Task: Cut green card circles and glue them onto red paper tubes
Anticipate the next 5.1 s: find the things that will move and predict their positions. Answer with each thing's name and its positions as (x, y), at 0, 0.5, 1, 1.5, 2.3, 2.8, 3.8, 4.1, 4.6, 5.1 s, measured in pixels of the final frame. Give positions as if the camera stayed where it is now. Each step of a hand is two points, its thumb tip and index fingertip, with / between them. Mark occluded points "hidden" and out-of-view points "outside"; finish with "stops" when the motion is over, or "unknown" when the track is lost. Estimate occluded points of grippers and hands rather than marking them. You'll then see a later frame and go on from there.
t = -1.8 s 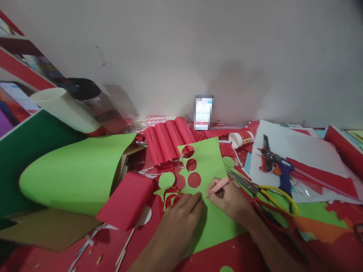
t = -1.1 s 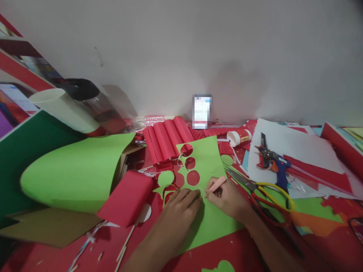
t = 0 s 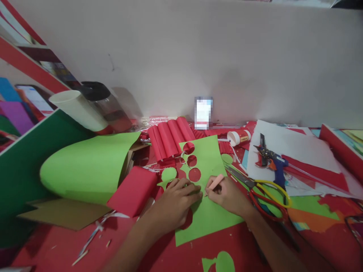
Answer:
pink craft knife: (215, 184) (214, 185) (214, 185) (213, 187) (212, 189) (214, 188) (213, 192) (213, 195) stops
left hand: (186, 204)/(203, 198) (187, 204)/(204, 199) (187, 204)/(204, 199) (186, 203)/(204, 200) (183, 202)/(198, 203) (183, 203)/(197, 202) (183, 202)/(198, 202) (183, 203)/(198, 203) (183, 202)/(197, 202) (181, 202)/(197, 195)
right hand: (208, 193)/(208, 197) (208, 194)/(207, 198) (207, 194)/(206, 198) (206, 195)/(206, 199) (205, 197)/(204, 201) (206, 198)/(204, 202) (203, 200)/(198, 202) (201, 203)/(196, 203) (203, 204)/(200, 203) (202, 205)/(196, 203)

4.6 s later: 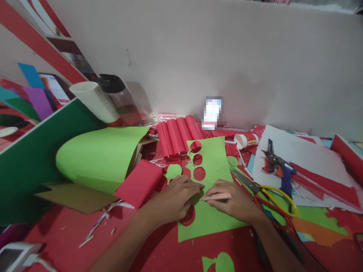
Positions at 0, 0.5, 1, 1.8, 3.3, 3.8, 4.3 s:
pink craft knife: (218, 197) (217, 198) (216, 199) (214, 194) (211, 188) (213, 191) (213, 187)
left hand: (187, 199)/(201, 201) (185, 199)/(200, 194) (186, 199)/(200, 195) (207, 228)/(211, 204) (205, 231)/(211, 205) (205, 228)/(210, 204) (206, 228)/(211, 205)
right hand: (207, 203)/(203, 201) (206, 204)/(200, 201) (205, 203)/(199, 203) (204, 200)/(198, 203) (203, 194)/(195, 192) (203, 196)/(195, 194) (203, 192)/(196, 189)

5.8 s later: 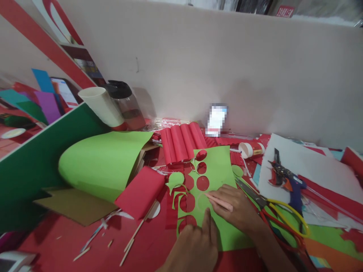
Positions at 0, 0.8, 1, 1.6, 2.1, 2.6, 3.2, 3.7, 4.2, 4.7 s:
green card sheet with circular holes: (209, 193) (209, 193) (209, 193) (209, 193) (209, 193) (209, 193) (216, 195) stops
pink craft knife: (220, 202) (222, 200) (223, 200) (222, 199) (239, 190) (238, 192) (240, 190) (244, 187) (239, 191) (238, 188)
left hand: (213, 238)/(213, 217) (208, 238)/(214, 218) (210, 238)/(214, 218) (209, 243)/(213, 217) (203, 223)/(204, 225) (206, 212)/(210, 214) (203, 212)/(218, 205) (200, 210)/(216, 204) (202, 208)/(209, 208) (204, 208)/(209, 207)
right hand: (211, 201)/(203, 198) (215, 198)/(210, 202) (214, 199)/(209, 201) (213, 198)/(207, 198) (231, 188)/(224, 181) (233, 193)/(226, 180) (233, 191)/(228, 177) (234, 190)/(233, 175) (231, 196)/(227, 181) (232, 193)/(228, 177)

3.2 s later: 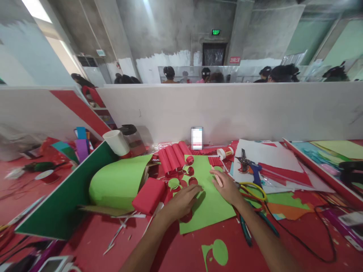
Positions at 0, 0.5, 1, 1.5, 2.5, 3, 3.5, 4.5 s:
green card sheet with circular holes: (206, 192) (206, 193) (206, 193) (207, 192) (227, 204) (214, 195) (210, 206) (164, 161)
pink craft knife: (218, 179) (220, 176) (217, 180) (217, 179) (247, 173) (237, 175) (232, 183) (214, 176)
left hand: (194, 199)/(204, 192) (193, 200)/(203, 192) (194, 198)/(199, 198) (195, 196)/(199, 196) (188, 188)/(192, 185) (190, 182)/(192, 198) (201, 207)/(197, 206) (170, 171)/(161, 173)
right hand: (214, 181)/(209, 172) (214, 179)/(212, 170) (212, 185)/(208, 175) (214, 184)/(210, 173) (236, 178)/(234, 170) (228, 181)/(227, 174) (224, 189)/(220, 183) (213, 186)/(208, 186)

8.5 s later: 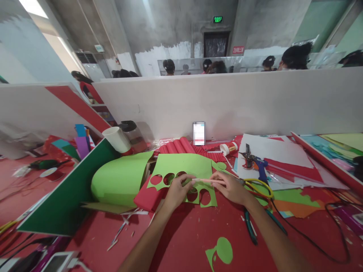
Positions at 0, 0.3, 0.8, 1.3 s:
left hand: (197, 181)/(196, 180) (197, 182)/(197, 181) (200, 187)/(203, 186) (195, 181)/(197, 179)
right hand: (213, 183)/(210, 183) (212, 185)/(209, 184) (203, 191)/(202, 189) (208, 185)/(203, 181)

